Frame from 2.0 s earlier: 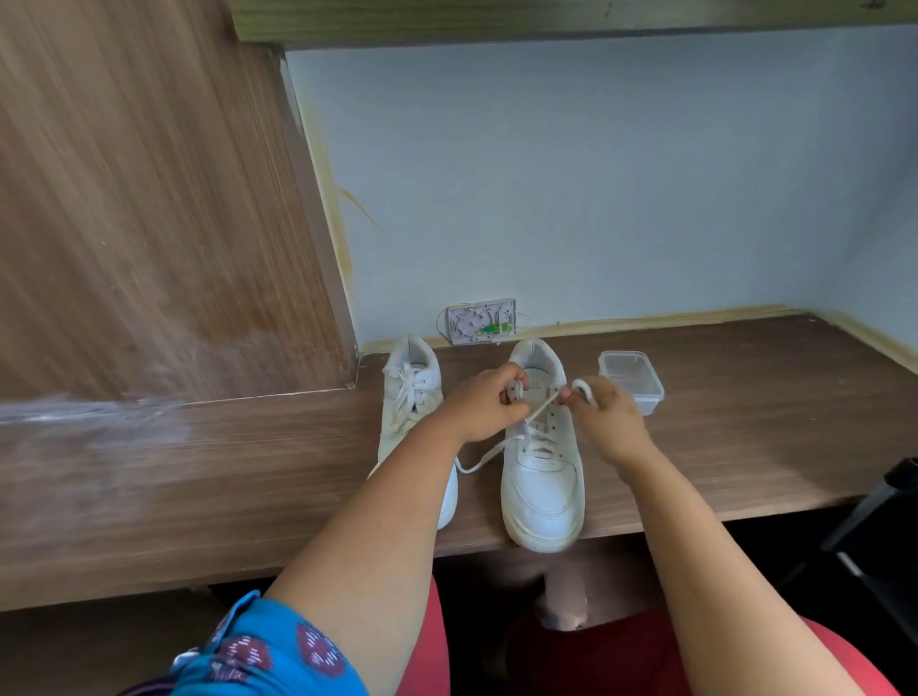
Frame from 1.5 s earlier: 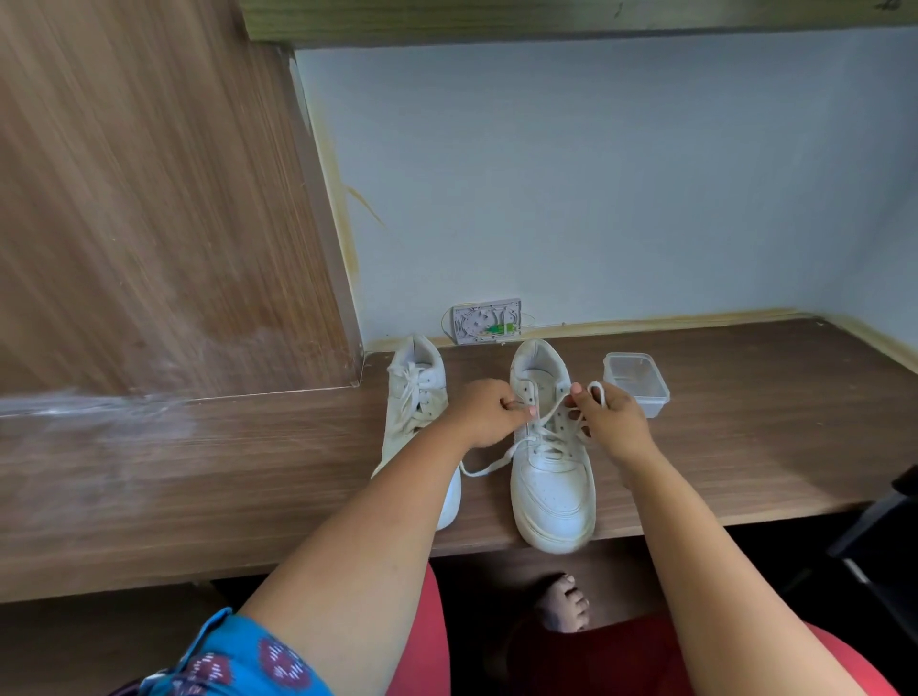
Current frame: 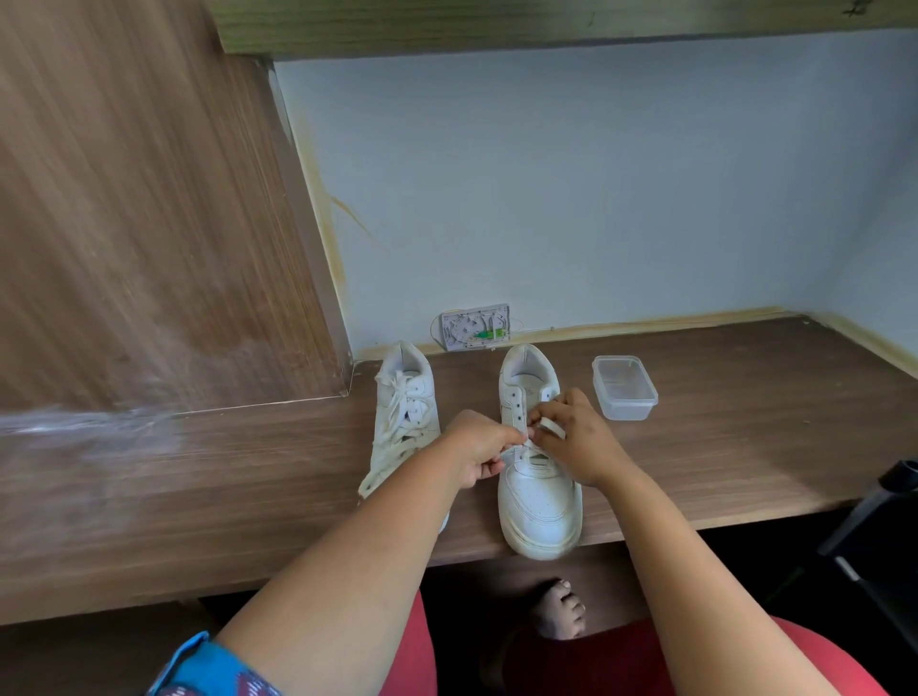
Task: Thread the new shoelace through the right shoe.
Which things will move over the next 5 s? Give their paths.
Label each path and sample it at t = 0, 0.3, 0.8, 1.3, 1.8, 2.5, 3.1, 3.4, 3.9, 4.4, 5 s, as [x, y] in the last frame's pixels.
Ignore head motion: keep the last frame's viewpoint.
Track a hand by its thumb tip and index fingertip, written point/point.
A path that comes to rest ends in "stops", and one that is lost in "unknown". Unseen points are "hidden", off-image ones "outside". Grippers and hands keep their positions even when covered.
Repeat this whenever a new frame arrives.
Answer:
white sneaker: [538, 458] [539, 457] [533, 457] [540, 454] [540, 456] [543, 457] [525, 460] [514, 463] stops
white shoelace: [529, 448] [528, 447] [528, 442] [532, 440] [533, 428] [569, 428] [560, 432] [578, 449] [588, 473] [612, 486] [498, 448]
left hand: [528, 436]/[525, 438] [518, 439]/[513, 440] [517, 439]/[509, 445] [517, 441]/[513, 452] [530, 409]/[523, 416] [563, 443]/[561, 418] [515, 412]/[479, 437] [578, 436]/[555, 423] [542, 508]/[537, 519] [584, 468]/[575, 454] [415, 356]/[401, 355]
right hand: [527, 432]/[527, 421] [529, 423]/[531, 436] [528, 405]/[530, 421] [540, 399]/[564, 423] [519, 430]/[517, 412] [639, 323]/[621, 338] [642, 376]/[637, 372] [631, 371]/[623, 369] [646, 377]/[627, 377] [669, 371]/[634, 387] [577, 410]/[584, 429]

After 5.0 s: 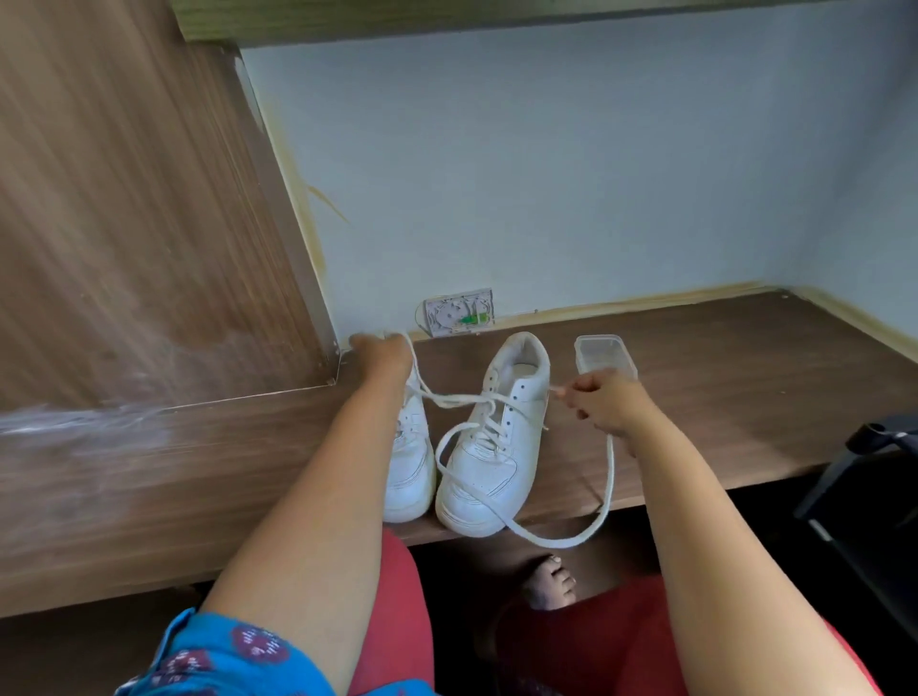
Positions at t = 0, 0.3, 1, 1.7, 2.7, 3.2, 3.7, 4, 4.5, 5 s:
white shoelace: [480, 428] [479, 431] [476, 427] [484, 449] [487, 432] [478, 413] [501, 407] [486, 420] [491, 434] [492, 434]
left hand: [396, 342]/[383, 341] [486, 360]/[495, 331] [445, 360]/[442, 309] [505, 423]/[507, 419] [503, 395]/[504, 396] [406, 335]/[412, 324] [455, 330]/[462, 337] [470, 364]/[469, 351] [487, 432]/[485, 427] [490, 420]/[494, 422]
right hand: [555, 388]/[562, 406] [519, 420]/[525, 430] [525, 424]/[526, 446] [504, 422]/[515, 374] [520, 392]/[535, 387] [534, 397]/[538, 390] [538, 399]/[539, 391] [525, 396]/[530, 381] [496, 421]/[513, 443] [505, 432]/[502, 422]

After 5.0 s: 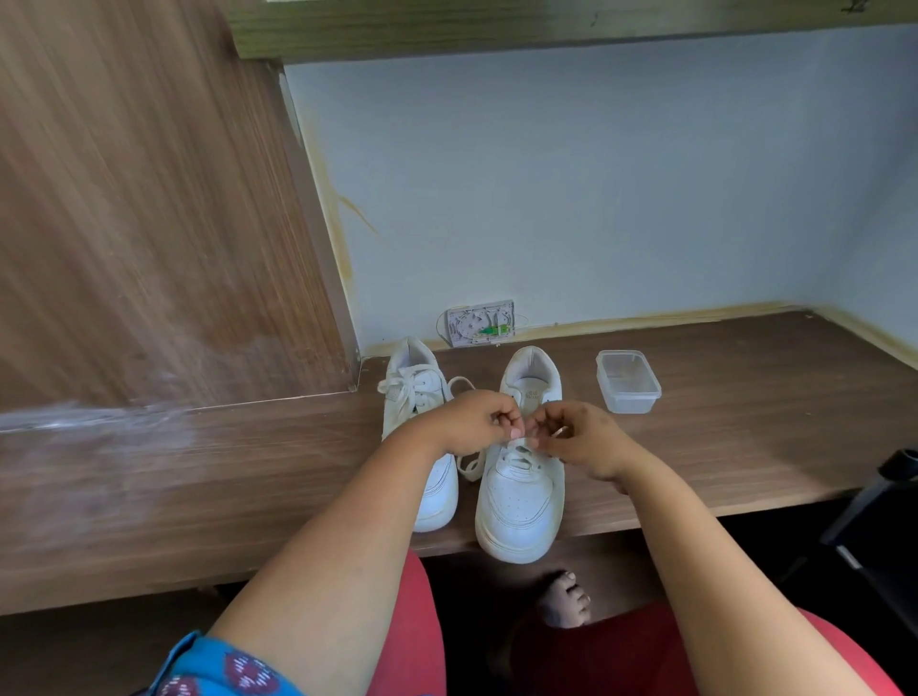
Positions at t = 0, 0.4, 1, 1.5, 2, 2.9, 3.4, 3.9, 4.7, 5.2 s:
white sneaker: [524, 461] [525, 460] [522, 461] [522, 458] [555, 456] stops
white shoelace: [518, 446] [519, 448] [524, 452] [527, 438] [547, 418] [554, 430] [559, 435] [559, 440] [552, 436] [542, 438]
left hand: [516, 432]/[520, 434] [528, 448]/[527, 433] [535, 425]/[530, 426] [529, 413]/[519, 428] [521, 350]/[516, 376] [549, 371]/[546, 397] [539, 381]/[544, 402] [556, 379]/[550, 375] [550, 389]/[524, 423] [527, 395]/[524, 419]
right hand: [531, 445]/[528, 434] [552, 431]/[554, 431] [542, 407]/[545, 409] [558, 419]/[556, 413] [537, 399]/[544, 416] [568, 389]/[553, 399] [571, 395]/[551, 380] [550, 397]/[541, 387] [563, 414]/[551, 410] [553, 424]/[544, 423]

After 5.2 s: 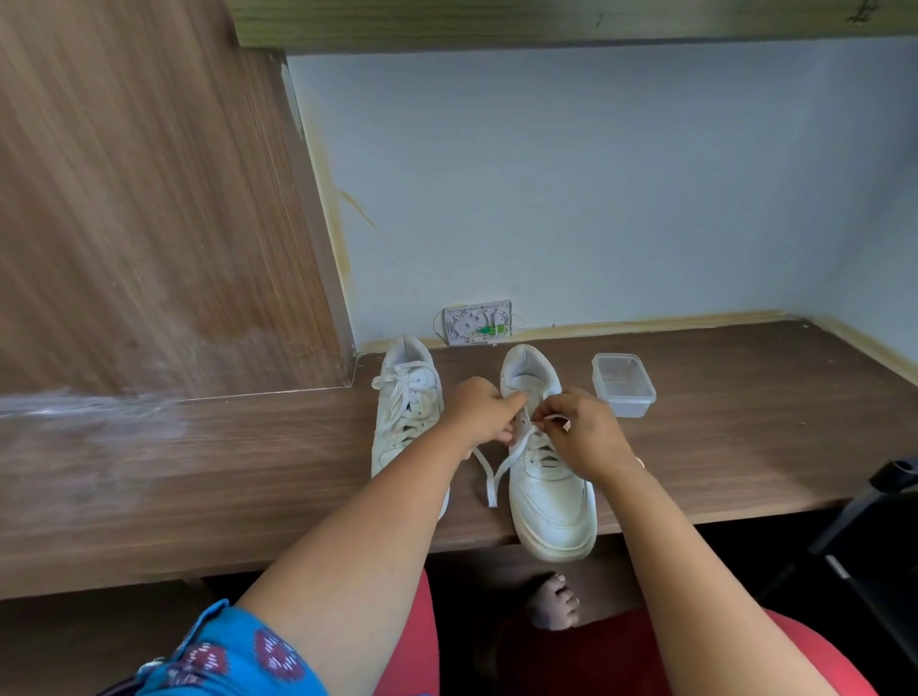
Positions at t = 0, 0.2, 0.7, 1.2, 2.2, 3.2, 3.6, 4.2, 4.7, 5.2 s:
left hand: [521, 396]/[517, 420] [526, 404]/[519, 420] [516, 429]/[522, 427] [466, 391]/[468, 394] [491, 390]/[484, 386] [520, 426]/[513, 422] [510, 426]/[503, 420] [527, 414]/[515, 421] [527, 414]/[527, 430] [530, 417]/[521, 422]
right hand: [546, 426]/[537, 425] [549, 424]/[540, 424] [537, 421]/[536, 417] [536, 425]/[536, 430] [540, 420]/[532, 411] [548, 416]/[541, 413] [542, 423]/[533, 421] [532, 412]/[539, 421] stops

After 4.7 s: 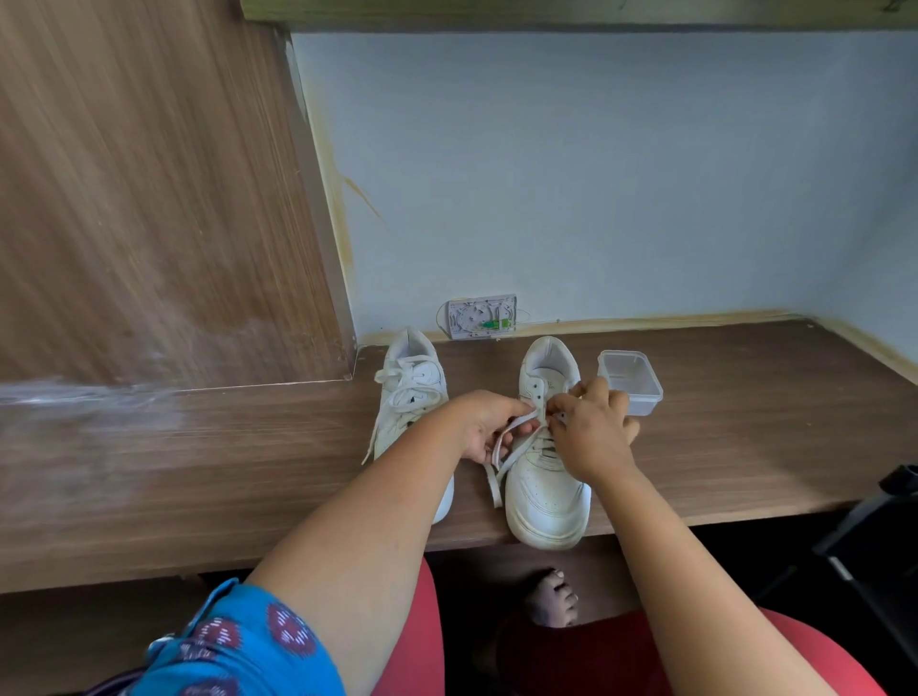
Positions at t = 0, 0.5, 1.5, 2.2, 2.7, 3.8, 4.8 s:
white shoelace: [528, 432] [528, 433] [537, 436] [517, 446] [542, 419] [518, 378] [474, 405]
left hand: [534, 411]/[534, 428] [538, 414]/[529, 419] [540, 409]/[535, 409] [489, 418]/[504, 411] [536, 367]/[544, 389] [485, 318]/[494, 310] [504, 319]/[500, 284]
right hand: [552, 412]/[546, 406] [545, 413]/[544, 409] [554, 410]/[551, 412] [523, 445]/[511, 426] [534, 396]/[530, 387] [588, 389]/[587, 403] [457, 462]/[446, 463]

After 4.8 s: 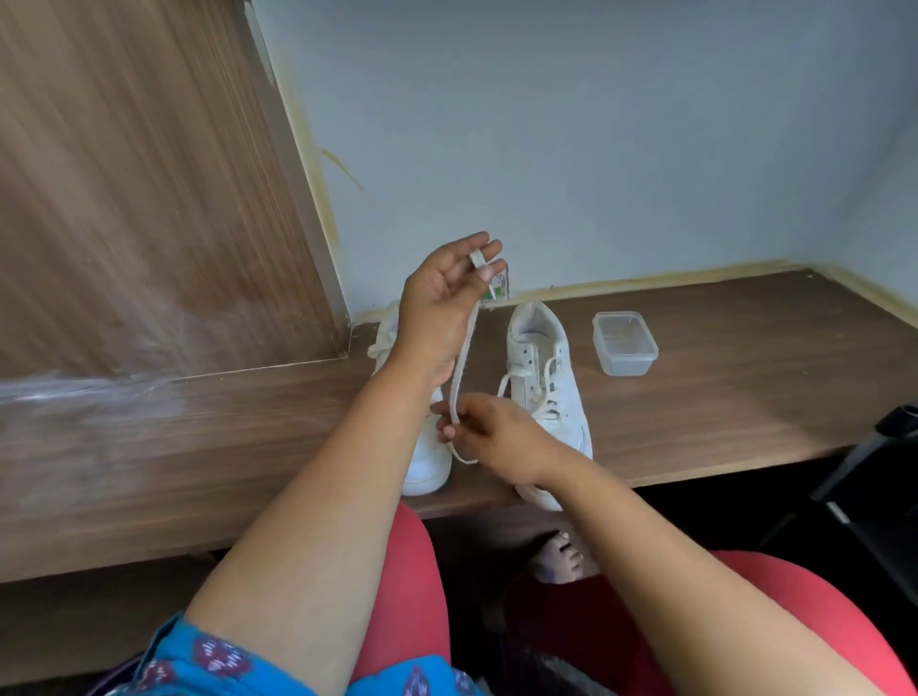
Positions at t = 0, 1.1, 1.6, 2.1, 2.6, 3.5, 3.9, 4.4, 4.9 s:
white shoelace: [465, 370] [538, 398] [554, 391] [555, 393] [554, 393] [557, 396] [560, 398] [565, 379] [567, 376]
left hand: [490, 281]/[484, 245] [535, 346]/[537, 350] [545, 362]/[543, 366] [550, 362]/[547, 367] [552, 367]/[547, 369] [536, 367]/[547, 363] [548, 368]/[555, 359] [552, 371]/[556, 361] [544, 368]/[555, 363]
right hand: [452, 428]/[440, 428] [581, 361]/[555, 350] [586, 366]/[562, 347] [583, 377]/[556, 356] [576, 380]/[566, 359] [582, 366]/[593, 347] [579, 366]/[588, 349] [642, 332]/[633, 317] [671, 303]/[658, 315]

